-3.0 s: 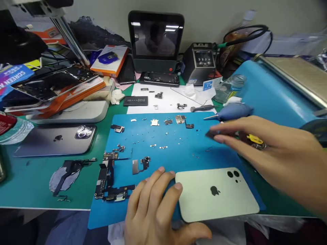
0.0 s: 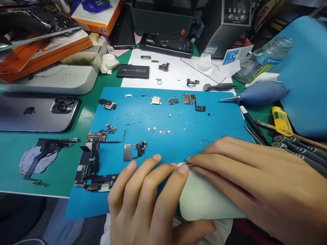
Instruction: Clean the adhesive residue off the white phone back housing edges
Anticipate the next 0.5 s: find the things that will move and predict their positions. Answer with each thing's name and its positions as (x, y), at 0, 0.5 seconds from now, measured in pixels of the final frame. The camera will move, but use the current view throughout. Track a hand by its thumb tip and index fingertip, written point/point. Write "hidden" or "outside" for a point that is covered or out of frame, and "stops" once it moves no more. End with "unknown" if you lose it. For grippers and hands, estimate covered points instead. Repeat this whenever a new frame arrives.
left hand: (203, 204)/(180, 168) (188, 201)/(180, 164)

